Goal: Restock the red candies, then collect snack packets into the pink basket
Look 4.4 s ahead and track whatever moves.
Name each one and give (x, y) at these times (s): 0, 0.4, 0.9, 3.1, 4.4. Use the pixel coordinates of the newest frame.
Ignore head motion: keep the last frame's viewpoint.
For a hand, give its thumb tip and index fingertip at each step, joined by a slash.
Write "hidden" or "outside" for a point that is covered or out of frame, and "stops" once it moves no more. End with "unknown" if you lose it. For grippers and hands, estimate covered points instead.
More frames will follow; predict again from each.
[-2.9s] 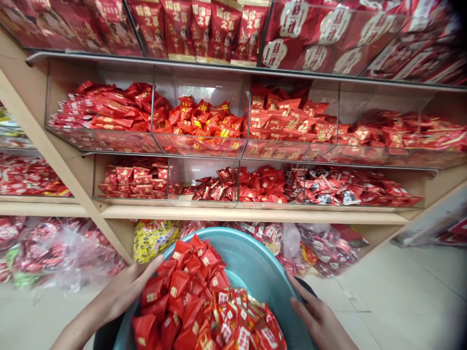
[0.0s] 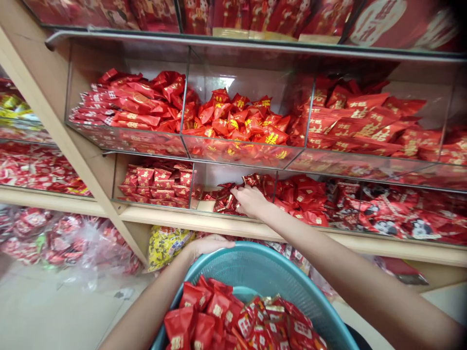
dark red gold-edged candy: hidden hidden (253, 282) (248, 294) (248, 294)
right hand: (239, 208)/(233, 195) (244, 202)/(235, 182) (260, 293)/(244, 271) (249, 259)/(242, 240) (248, 238)/(248, 237)

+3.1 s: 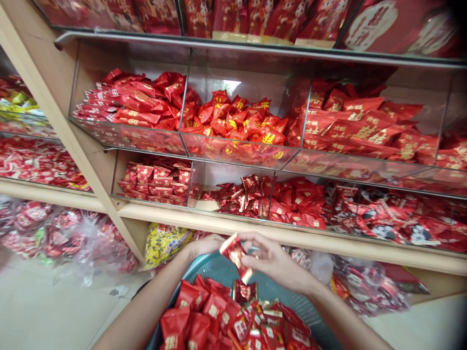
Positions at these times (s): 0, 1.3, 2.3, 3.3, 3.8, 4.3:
blue plastic basket: (244, 321) (248, 326) (246, 329) (245, 326) (246, 328) (249, 329)
dark red gold-edged candy: hidden hidden (249, 231) (251, 290) stops
right hand: (243, 258)/(237, 240) (243, 238)/(244, 237) (252, 239)/(244, 216) (241, 266)/(235, 253) (251, 202)/(247, 201) (251, 199)/(246, 196)

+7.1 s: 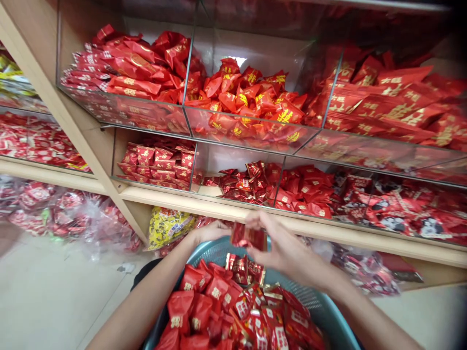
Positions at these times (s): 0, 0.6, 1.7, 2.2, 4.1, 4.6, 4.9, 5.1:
blue plastic basket: (248, 313) (249, 302) (249, 315) (249, 333) (222, 281) stops
dark red gold-edged candy: (249, 237) (253, 262) (257, 265) stops
left hand: (238, 235)/(230, 242) (240, 234)/(229, 244) (241, 236)/(228, 243) (241, 237)/(229, 245) (245, 258)/(244, 259) unknown
right hand: (251, 244)/(245, 223) (260, 266)/(251, 252) (237, 188)/(239, 186) (247, 173)/(244, 174) unknown

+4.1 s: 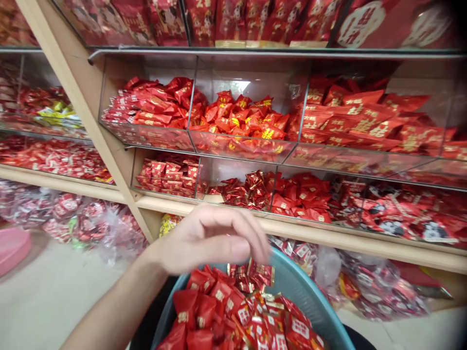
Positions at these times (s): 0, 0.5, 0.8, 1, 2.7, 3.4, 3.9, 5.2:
blue plastic basket: (250, 316) (250, 316) (250, 316) (250, 316) (250, 316) (250, 316) (250, 316) (244, 328)
red candy with white label: hidden hidden hidden hidden hidden hidden (231, 172) (312, 339)

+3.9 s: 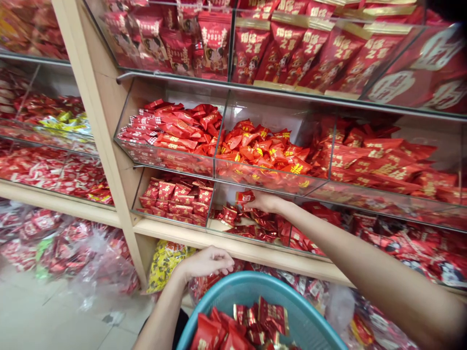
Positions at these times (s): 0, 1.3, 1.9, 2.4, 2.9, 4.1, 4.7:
blue plastic basket: (259, 332) outside outside outside outside outside outside
red candy with white label: (245, 197) outside outside outside outside hidden hidden
left hand: (236, 264)/(235, 269) (240, 277)/(232, 281) (237, 276)/(233, 279) (237, 277)/(233, 280) (237, 276)/(233, 281) (230, 275)/(228, 278) (228, 274)/(225, 279)
right hand: (245, 206)/(240, 196) outside outside outside outside (275, 204)/(271, 203) (279, 210)/(272, 209)

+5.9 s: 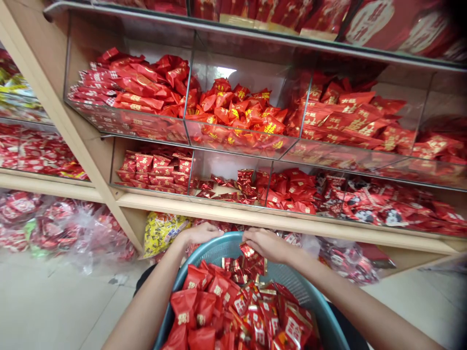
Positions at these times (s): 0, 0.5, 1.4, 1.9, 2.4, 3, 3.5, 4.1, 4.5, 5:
blue plastic basket: (248, 311) (239, 300) (248, 297) (249, 297) (246, 297) (247, 295) (246, 299) (245, 304) stops
dark red gold-edged candy: (250, 254) (230, 258) stops
dark red gold-edged candy: hidden hidden hidden hidden hidden (218, 182) (243, 240) (260, 261) (260, 259) (255, 257)
right hand: (249, 241)/(245, 247) (229, 246)/(219, 245) (222, 198)/(225, 195) (222, 197)/(226, 194) (221, 198)/(225, 193) (225, 195)/(221, 188) (245, 238)/(242, 224) (265, 254)/(265, 254) (266, 252)/(272, 261) (261, 255)/(268, 265)

